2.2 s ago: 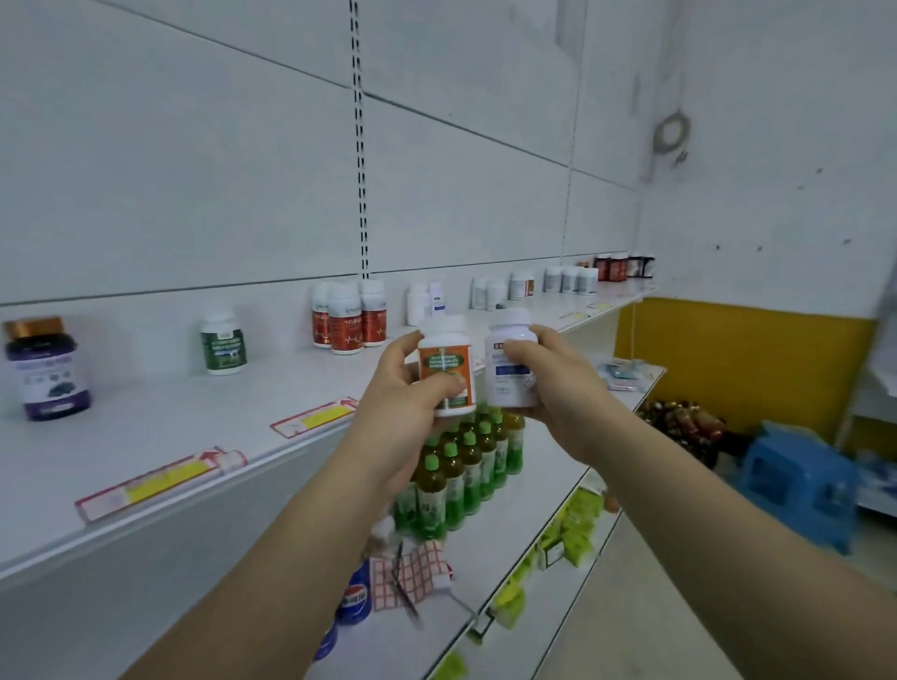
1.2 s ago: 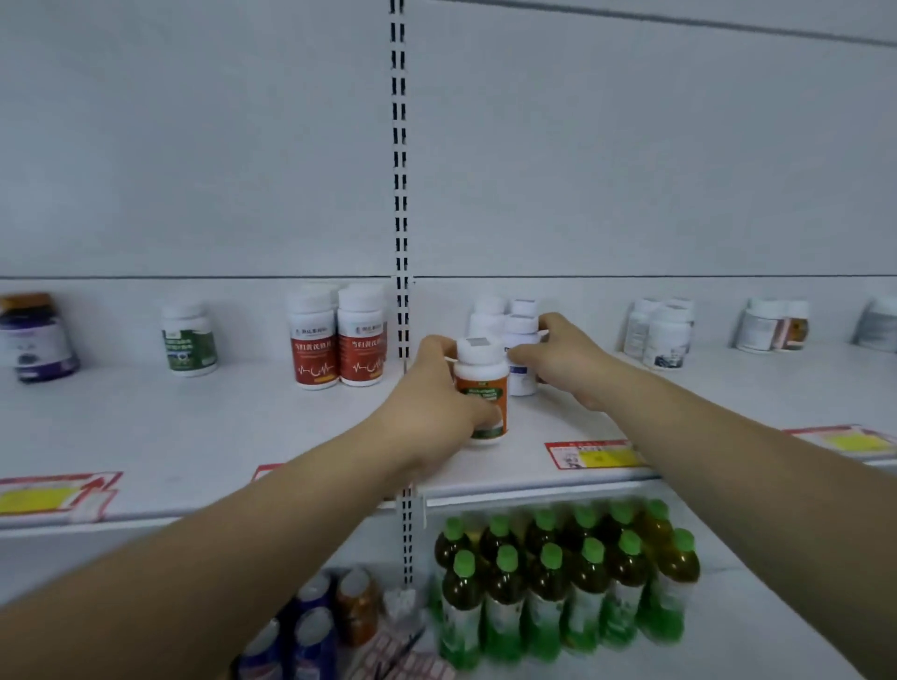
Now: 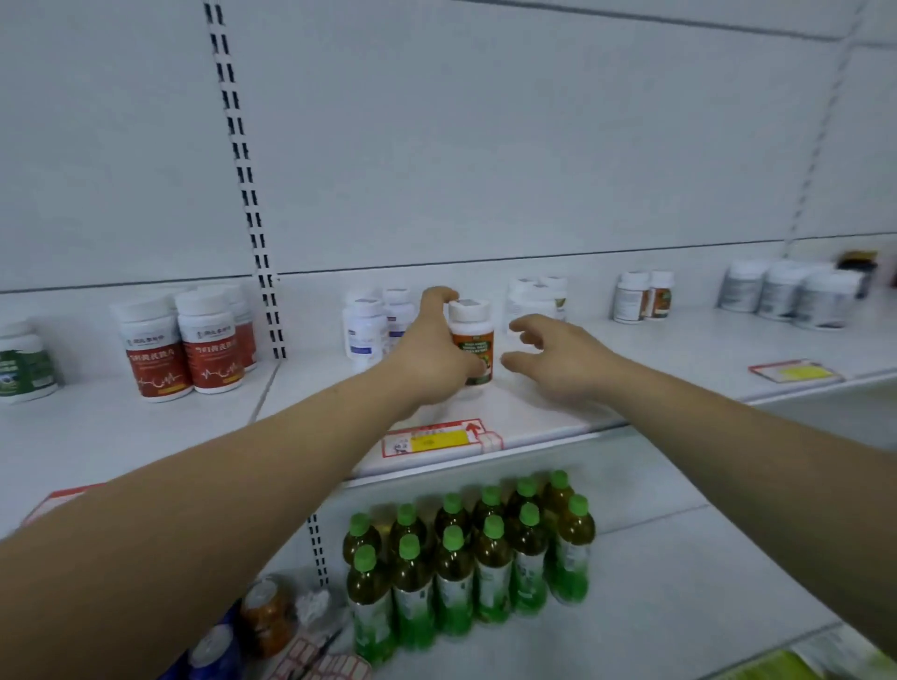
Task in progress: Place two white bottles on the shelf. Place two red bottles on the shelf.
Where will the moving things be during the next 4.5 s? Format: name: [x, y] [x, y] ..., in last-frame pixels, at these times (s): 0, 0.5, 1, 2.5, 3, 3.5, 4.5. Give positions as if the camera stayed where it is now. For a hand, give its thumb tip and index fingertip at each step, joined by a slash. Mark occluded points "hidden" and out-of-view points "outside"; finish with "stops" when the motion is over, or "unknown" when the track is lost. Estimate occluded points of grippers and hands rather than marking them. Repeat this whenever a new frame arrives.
white bottle with orange and green label: [471, 342] [688, 316] [676, 305] hidden hidden hidden hidden
left hand: [485, 364]/[461, 291] [696, 334]/[662, 284] [672, 319]/[638, 288] unknown
right hand: [497, 353]/[507, 320] [710, 338]/[695, 311] [699, 341]/[682, 327] unknown

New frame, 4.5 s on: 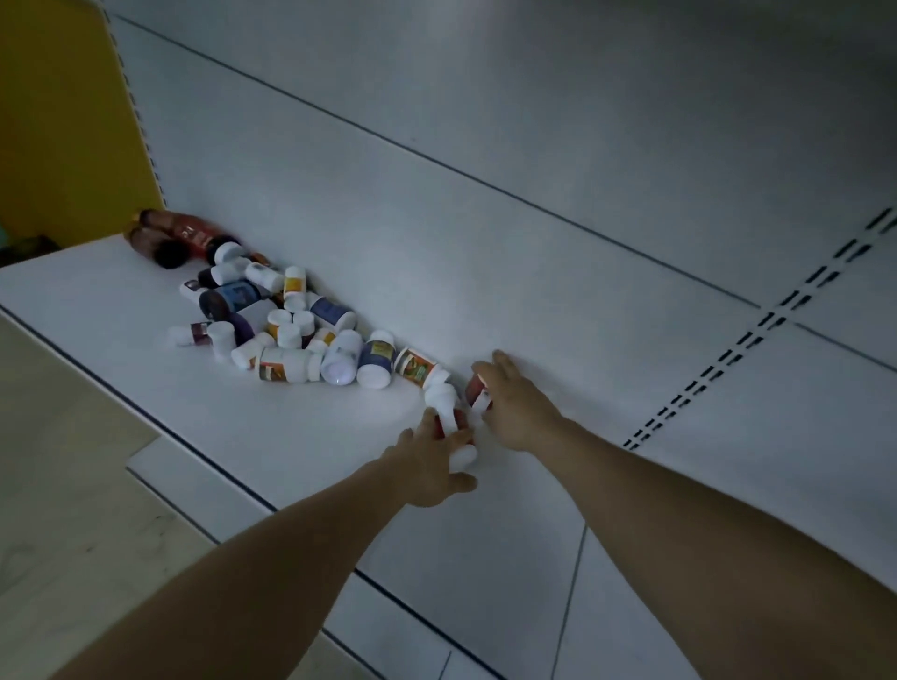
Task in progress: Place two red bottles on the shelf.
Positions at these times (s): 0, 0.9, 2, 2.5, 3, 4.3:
red-labelled bottle with white cap: [455, 432] [354, 561] hidden hidden hidden hidden
red-labelled bottle with white cap: [479, 393] [542, 604] hidden hidden hidden hidden
left hand: [475, 477]/[465, 418] outside/[399, 510] unknown
right hand: [486, 407]/[475, 370] outside/[524, 623] unknown

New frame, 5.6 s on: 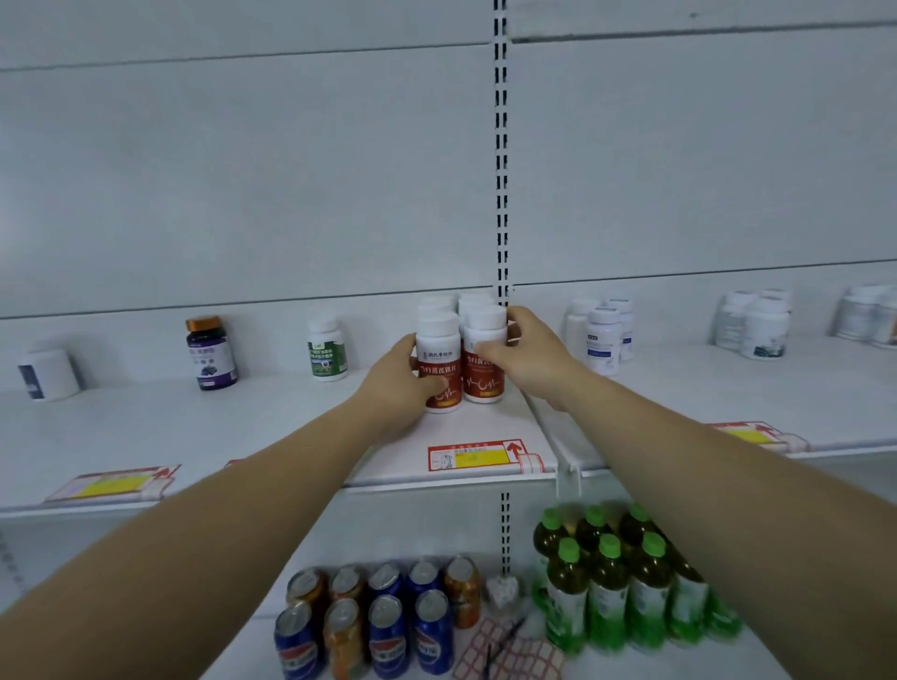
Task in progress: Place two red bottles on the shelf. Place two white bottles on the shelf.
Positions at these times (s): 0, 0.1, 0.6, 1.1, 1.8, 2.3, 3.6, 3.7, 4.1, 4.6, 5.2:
left hand: [443, 378]/[431, 337] [445, 376]/[433, 333] [435, 380]/[399, 335] outside outside outside outside outside outside outside outside
right hand: [475, 343]/[487, 314] [474, 342]/[487, 314] [466, 312]/[487, 271] outside outside outside outside outside outside outside outside

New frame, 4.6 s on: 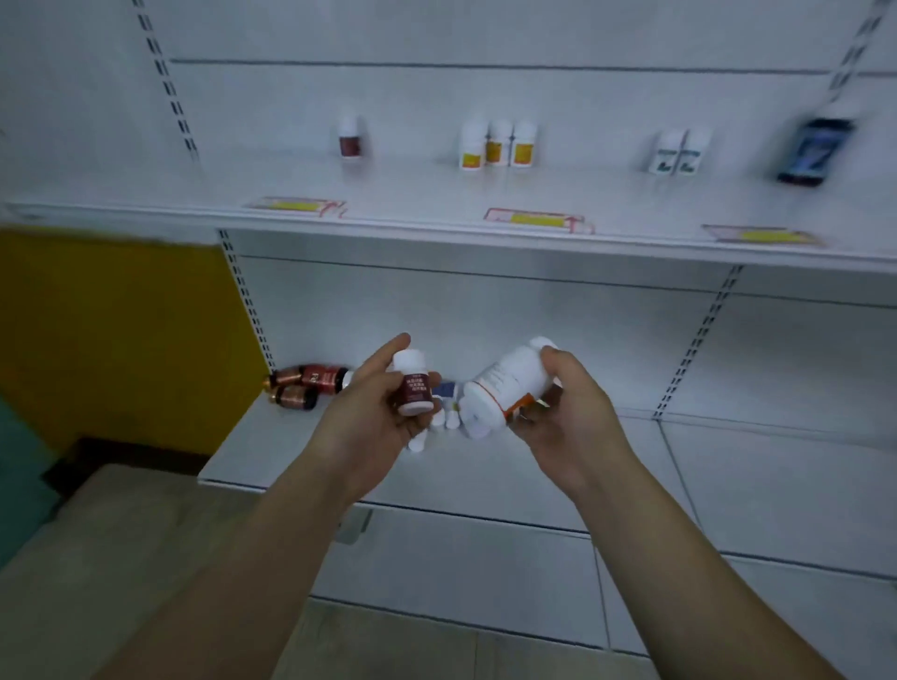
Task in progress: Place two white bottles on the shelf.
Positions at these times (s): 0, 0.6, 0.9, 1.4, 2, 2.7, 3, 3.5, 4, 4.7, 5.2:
small white bottle with maroon label: [412, 383] [811, 301] [764, 272] [343, 169] [355, 154] [367, 139] stops
white bottle with orange and green label: [507, 384] outside outside [435, 154] [389, 146] [395, 138] [433, 128] [659, 147] outside outside hidden
left hand: [403, 370]/[409, 337] [853, 276]/[846, 211] [767, 223]/[825, 181] [353, 188]/[350, 114] [357, 164]/[355, 126] [366, 141]/[363, 99] [408, 168]/[416, 126] [629, 198]/[646, 152] outside outside unknown
right hand: [533, 352]/[523, 352] outside outside [429, 102]/[418, 109] [376, 125]/[382, 91] [384, 134]/[392, 92] [421, 113]/[449, 68] [650, 124]/[698, 71] outside outside unknown

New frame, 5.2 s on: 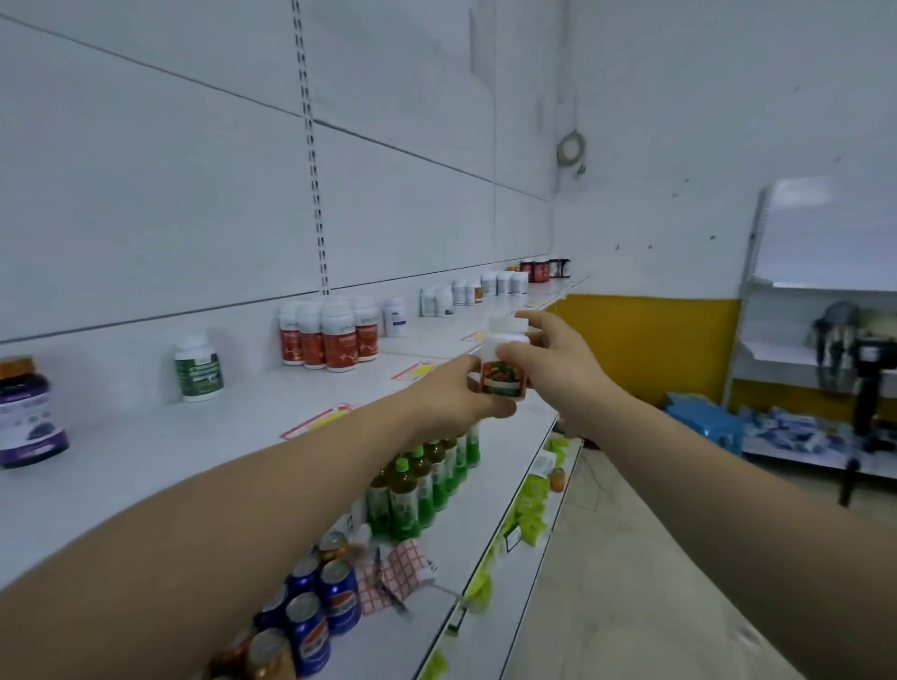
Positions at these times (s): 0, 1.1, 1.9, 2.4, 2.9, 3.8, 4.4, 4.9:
white bottle with orange and green label: [503, 358] [504, 292] [478, 291] hidden hidden hidden hidden hidden
left hand: [518, 405]/[508, 377] [512, 302]/[492, 305] [500, 307]/[480, 304] [495, 301]/[468, 294] [548, 515]/[494, 548] unknown
right hand: [500, 341]/[513, 309] [503, 288]/[501, 274] [480, 290]/[472, 278] [475, 268]/[457, 251] [551, 467]/[470, 451] unknown

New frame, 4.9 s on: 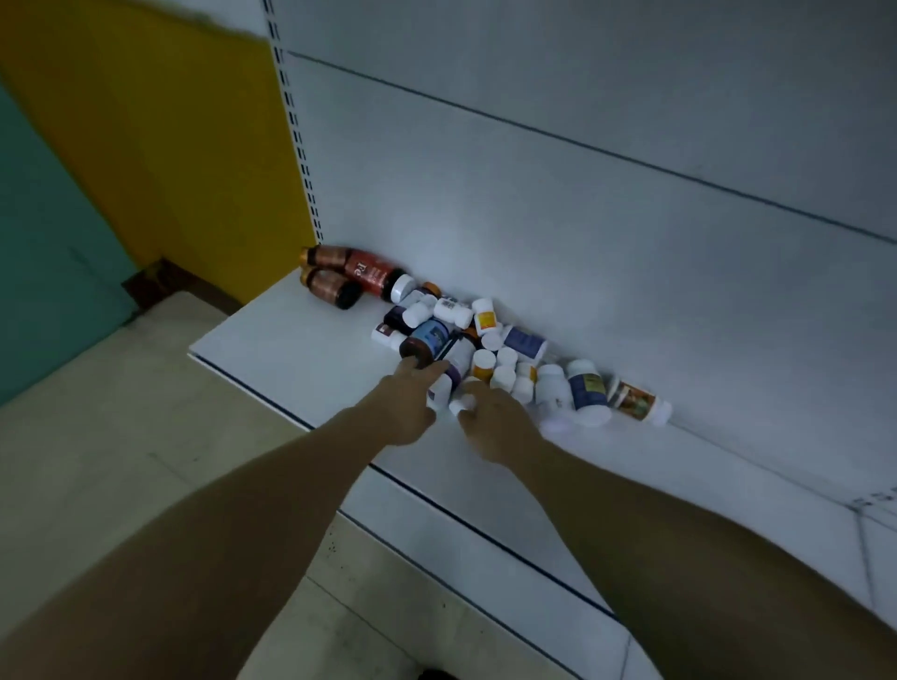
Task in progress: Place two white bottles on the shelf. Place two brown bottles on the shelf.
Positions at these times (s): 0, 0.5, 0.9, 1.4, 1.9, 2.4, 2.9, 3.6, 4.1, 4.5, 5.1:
small white bottle with maroon label: [439, 393] [400, 378] [185, 328] hidden hidden outside outside outside outside outside outside
small white bottle with yellow label: [464, 401] [480, 401] [434, 409] hidden hidden outside outside outside stops
left hand: [433, 411]/[444, 356] [391, 367]/[403, 365] [87, 271]/[277, 272] unknown
right hand: [462, 411]/[469, 396] [488, 404]/[481, 369] [455, 342]/[416, 268] unknown

